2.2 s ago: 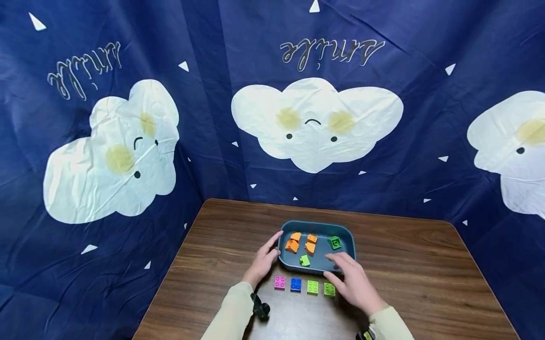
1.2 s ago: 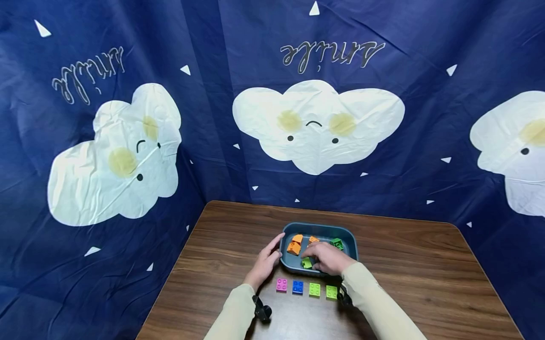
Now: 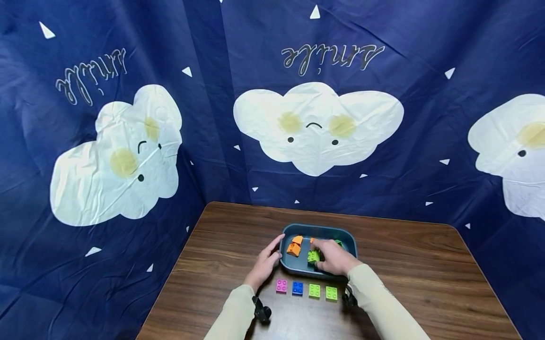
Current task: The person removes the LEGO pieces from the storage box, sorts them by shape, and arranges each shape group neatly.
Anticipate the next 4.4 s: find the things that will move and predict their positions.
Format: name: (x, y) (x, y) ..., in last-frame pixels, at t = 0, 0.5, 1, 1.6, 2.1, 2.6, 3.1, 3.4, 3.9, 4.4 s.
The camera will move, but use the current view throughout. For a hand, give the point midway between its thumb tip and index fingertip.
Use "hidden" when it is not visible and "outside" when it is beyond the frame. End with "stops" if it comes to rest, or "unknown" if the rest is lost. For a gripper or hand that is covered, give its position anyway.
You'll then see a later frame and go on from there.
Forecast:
lime green square brick: (313, 257) (321, 249) (334, 257) (351, 282) (350, 293) stops
right hand: (305, 259) (313, 251) (326, 263) (344, 284) (343, 296) (343, 299) stops

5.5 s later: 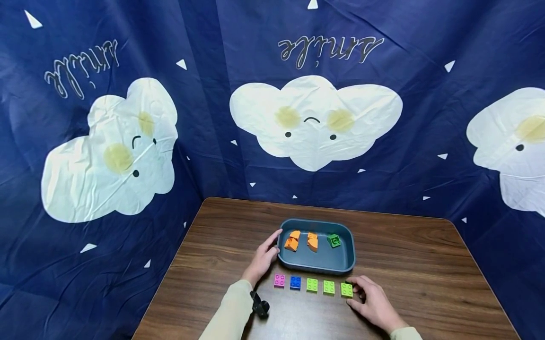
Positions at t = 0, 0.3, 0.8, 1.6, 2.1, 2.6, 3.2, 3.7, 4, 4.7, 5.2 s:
orange curved brick: (313, 244) (313, 244) (313, 244) (313, 244) (313, 244) (312, 245) (312, 251) (312, 251) (312, 251) (317, 249) (322, 251)
right hand: (341, 294) (341, 295) (348, 287) (321, 248) (305, 247) (301, 248) (303, 254) (304, 257) (305, 256) (302, 252) (308, 257)

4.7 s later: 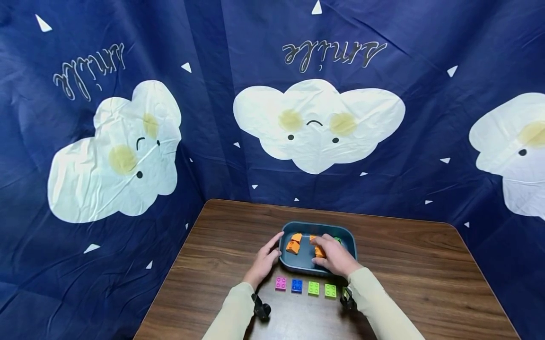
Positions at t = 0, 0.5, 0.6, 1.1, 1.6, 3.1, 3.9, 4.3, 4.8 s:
orange curved brick: (319, 252) (324, 254) (324, 255) (318, 260) (305, 279) (282, 306) (279, 301) stops
right hand: (304, 254) (309, 260) (309, 260) (305, 264) (292, 283) (273, 309) stops

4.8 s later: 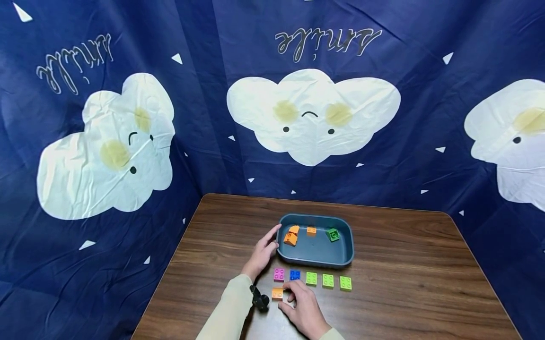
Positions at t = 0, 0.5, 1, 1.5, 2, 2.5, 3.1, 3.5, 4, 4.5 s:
dark green brick: (333, 234) (333, 234) (333, 234) (333, 234) (333, 234) (333, 234) hidden hidden hidden (323, 242)
right hand: (273, 299) (279, 300) (284, 291) (300, 265) (317, 243) (320, 237) (322, 240) (321, 239) (318, 243) (317, 242)

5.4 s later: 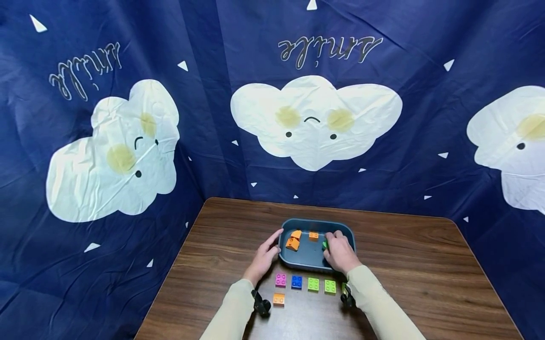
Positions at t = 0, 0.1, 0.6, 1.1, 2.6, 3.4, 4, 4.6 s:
dark green brick: (324, 245) (325, 245) (324, 243) (325, 241) (301, 289) (296, 300) stops
right hand: (318, 245) (319, 243) (315, 242) (313, 243) (291, 292) (286, 305) stops

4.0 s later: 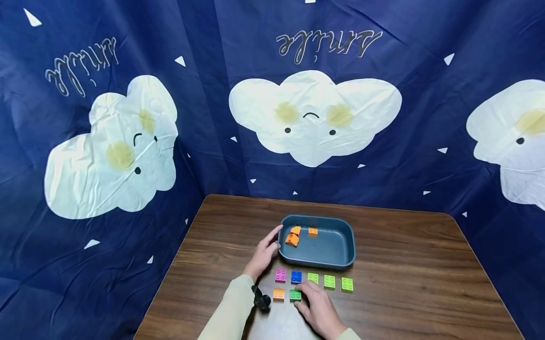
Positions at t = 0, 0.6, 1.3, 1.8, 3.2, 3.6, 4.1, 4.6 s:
right hand: (287, 299) (287, 299) (287, 300) (293, 296) (310, 236) (305, 237) (303, 239) (304, 241)

